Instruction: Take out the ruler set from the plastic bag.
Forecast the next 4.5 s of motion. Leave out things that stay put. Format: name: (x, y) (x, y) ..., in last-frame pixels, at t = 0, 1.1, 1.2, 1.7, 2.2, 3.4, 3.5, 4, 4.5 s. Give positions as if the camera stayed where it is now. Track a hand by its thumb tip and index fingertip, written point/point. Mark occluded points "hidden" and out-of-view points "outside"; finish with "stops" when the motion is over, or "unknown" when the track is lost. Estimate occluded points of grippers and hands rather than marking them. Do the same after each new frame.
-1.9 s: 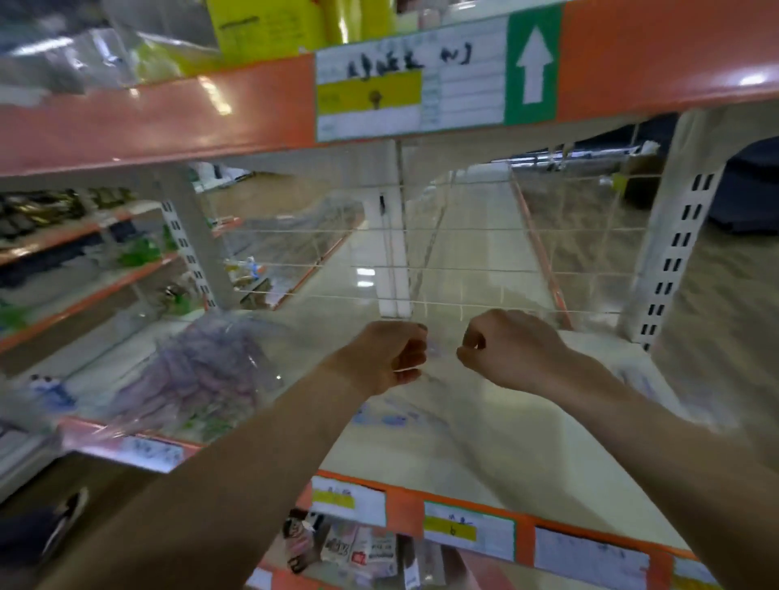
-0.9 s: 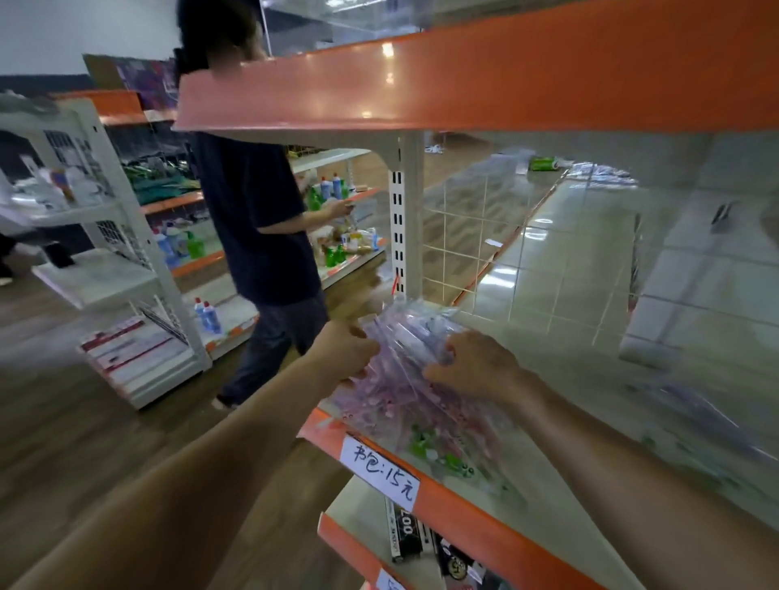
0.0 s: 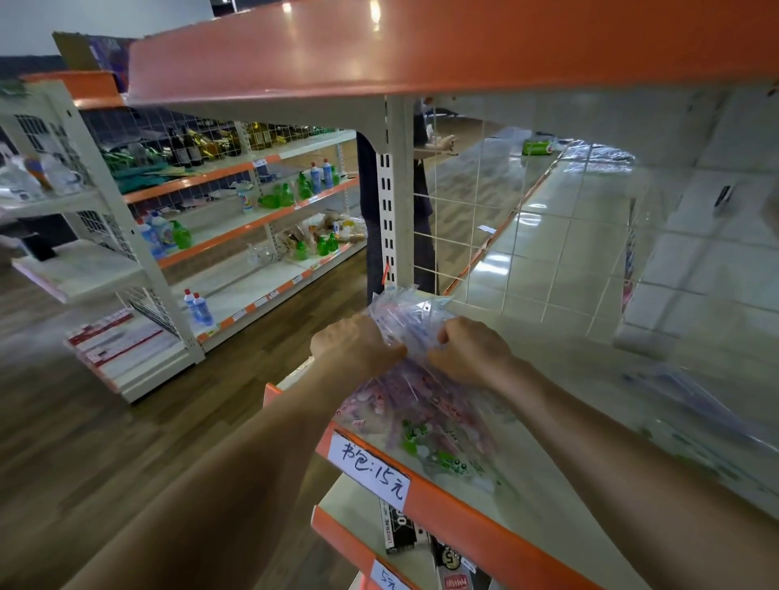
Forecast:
bundle of purple translucent rulers: hidden (381, 332) (385, 332) (342, 325) (325, 291) (352, 325) (356, 325) (382, 326) (363, 320)
left hand: (408, 339)/(367, 342) (389, 343)/(390, 343) (403, 345)/(402, 347) (376, 332)/(368, 340) (360, 293)/(356, 302) (375, 319)/(382, 330) (380, 326)/(386, 334) (423, 314)/(419, 322) (398, 315)/(390, 318)
right hand: (419, 340)/(443, 353) (491, 354)/(488, 358) (495, 350)/(481, 359) (488, 368)/(470, 364) (478, 355)/(467, 358) (479, 380)/(472, 365) (488, 369)/(475, 375) (463, 334)/(453, 339) (485, 380)/(498, 362)

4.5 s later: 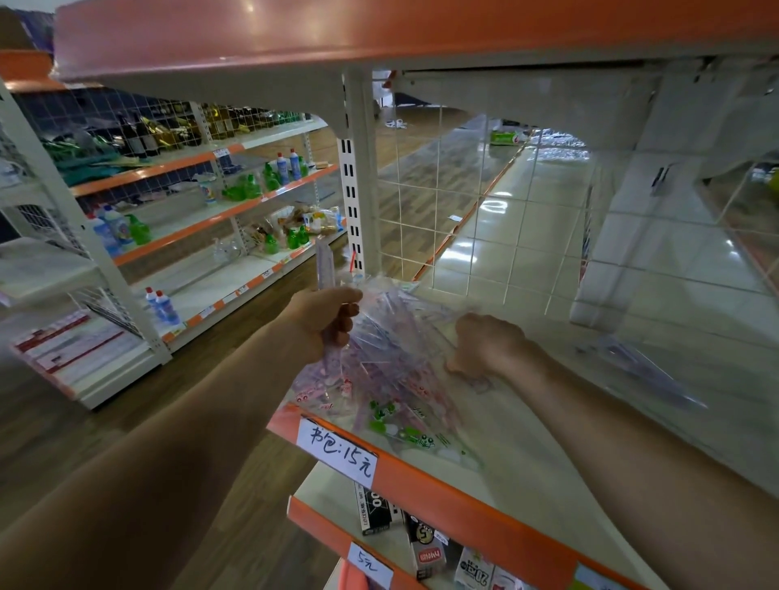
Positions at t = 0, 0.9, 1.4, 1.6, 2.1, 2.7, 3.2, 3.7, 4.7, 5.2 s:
bundle of purple translucent rulers: (329, 307) (452, 312) (485, 340) (381, 332) (304, 309) (310, 282) hidden hidden (313, 221) (363, 263)
left hand: (363, 300)/(355, 303) (482, 275)/(500, 294) (495, 304)/(515, 316) (407, 320)/(415, 318) (328, 300)/(327, 299) (327, 255)/(345, 258) (319, 284)/(317, 289) (347, 291)/(341, 288) (331, 199)/(337, 203) (379, 229)/(386, 242)
right hand: (449, 359)/(462, 342) (500, 332)/(493, 336) (541, 343)/(537, 361) (479, 317)/(476, 330) (414, 294)/(413, 290) (337, 264)/(334, 281) (354, 320)/(345, 320) (358, 322)/(351, 318) (347, 260)/(336, 258) (371, 251)/(351, 257)

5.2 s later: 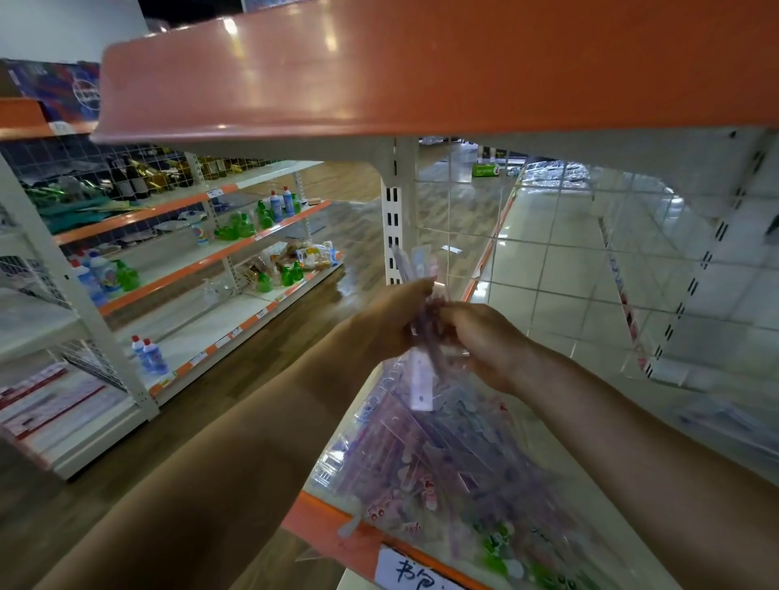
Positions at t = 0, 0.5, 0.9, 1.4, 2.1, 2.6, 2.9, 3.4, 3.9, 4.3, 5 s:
bundle of purple translucent rulers: (422, 326) (488, 328) (505, 347) (486, 351) (472, 338) (424, 329) (426, 353) (450, 372) (458, 382) (454, 397) (308, 562)
left hand: (437, 285)/(447, 300) (420, 296)/(411, 309) (434, 334)/(405, 335) (397, 345)/(391, 341) (391, 293)/(395, 294) (380, 285)/(382, 297) (367, 404)/(348, 414) (351, 396)/(349, 402) (343, 379)/(342, 366) (423, 372)/(429, 371) (334, 505)/(343, 571)
right hand: (435, 313)/(411, 321) (466, 334)/(466, 337) (476, 351)/(474, 347) (460, 358)/(459, 355) (445, 351)/(444, 343) (395, 349)/(406, 330) (409, 381)/(408, 374) (431, 384)/(432, 393) (425, 375)/(428, 384) (416, 357)/(416, 373) (271, 525)/(281, 505)

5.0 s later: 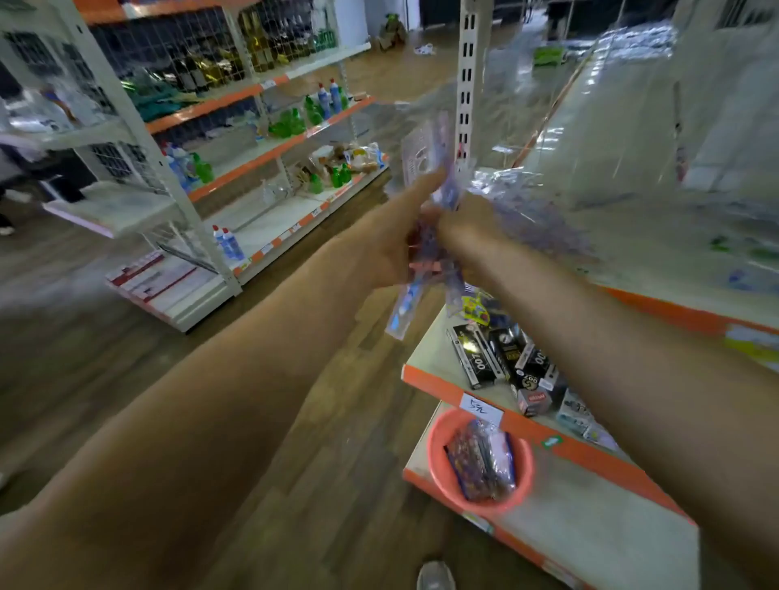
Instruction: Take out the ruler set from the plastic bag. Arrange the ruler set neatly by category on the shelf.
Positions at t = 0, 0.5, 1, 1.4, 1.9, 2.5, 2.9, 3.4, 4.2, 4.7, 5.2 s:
bundle of purple translucent rulers: (431, 225) (290, 311) (224, 294) (268, 314) (306, 385) (338, 440) (340, 440) (339, 438) (333, 328) (303, 147) (429, 130)
small clear set square: hidden hidden hidden hidden (325, 410) (349, 435) (349, 435) (349, 436) (336, 325) (317, 154) (524, 140)
left hand: (452, 179)/(454, 221) (313, 266)/(315, 282) (240, 271)/(236, 278) (279, 314)/(275, 314) (314, 389)/(311, 388) (345, 439)/(343, 441) (345, 443)/(346, 443) (345, 442)/(346, 441) (341, 333)/(341, 335) (309, 160)/(318, 156) (441, 148)/(428, 142)
right hand: (410, 206)/(410, 208) (284, 300)/(282, 310) (220, 299)/(220, 316) (292, 333)/(279, 335) (325, 377)/(324, 379) (346, 434)/(350, 436) (347, 437)/(354, 438) (347, 440)/(349, 440) (344, 322)/(345, 333) (334, 146)/(342, 150) (532, 148)/(529, 144)

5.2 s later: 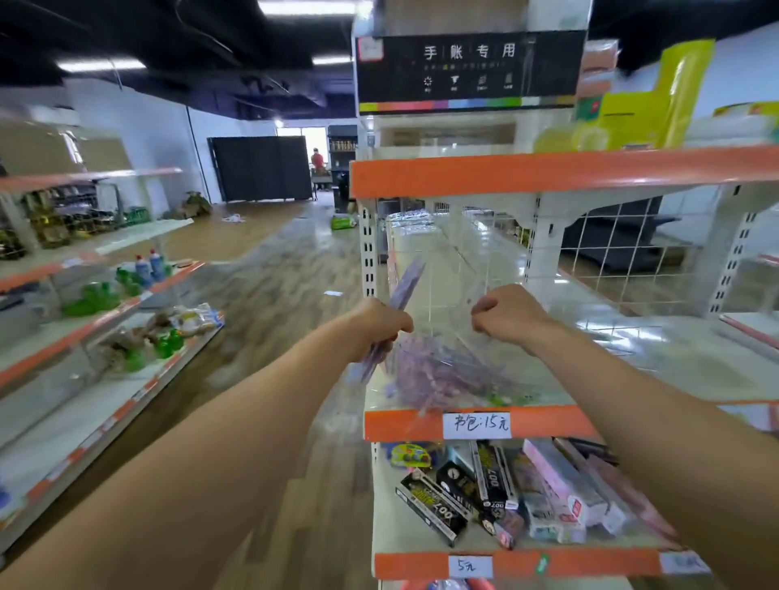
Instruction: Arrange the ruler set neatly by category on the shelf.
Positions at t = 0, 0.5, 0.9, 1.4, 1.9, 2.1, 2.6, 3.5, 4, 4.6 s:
bundle of purple translucent rulers: (392, 319) (390, 340) (391, 329) (391, 333) (354, 281) (361, 275) (536, 293) (699, 346) (688, 338) (688, 338)
small clear set square: (472, 319) (486, 329) (494, 335) stops
left hand: (405, 331)/(394, 329) (397, 351)/(398, 351) (401, 338)/(393, 335) (401, 349)/(395, 340) (367, 290)/(365, 286) (376, 277)/(373, 278) (539, 284)/(542, 292) (631, 304)/(630, 312) (523, 299)/(523, 301) (447, 339)/(445, 324)
right hand: (478, 323)/(468, 319) (486, 348)/(488, 346) (434, 407)/(424, 402) (436, 393)/(434, 382) (429, 327)/(425, 310) (428, 310)/(431, 327) (534, 304)/(524, 311) (695, 365)/(708, 350) (590, 328)/(577, 321) (482, 362)/(481, 365)

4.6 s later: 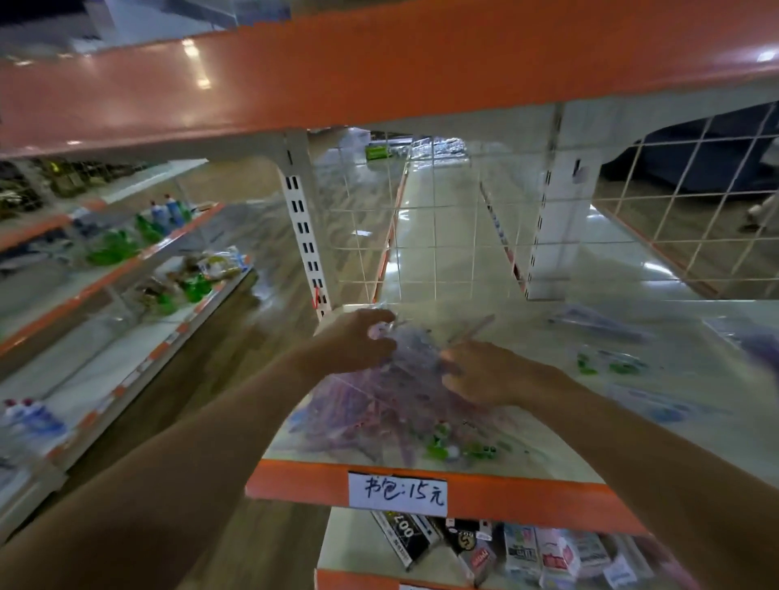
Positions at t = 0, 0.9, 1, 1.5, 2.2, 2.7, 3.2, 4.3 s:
bunch of pink patterned rulers: hidden hidden hidden hidden hidden (305, 353) (344, 349) (439, 358)
left hand: (395, 344)/(399, 318) (337, 375)/(327, 377) (329, 376)/(335, 373) (347, 358)/(327, 372) (369, 338)/(351, 346) (318, 337)/(323, 342) (361, 349)/(353, 349) (358, 337)/(356, 342)
right hand: (446, 375)/(448, 376) (425, 348)/(446, 345) (408, 354)/(438, 350) (402, 375)/(422, 350) (401, 377)/(424, 350) (400, 374)/(425, 350) (408, 351)/(425, 334) (402, 360)/(406, 361)

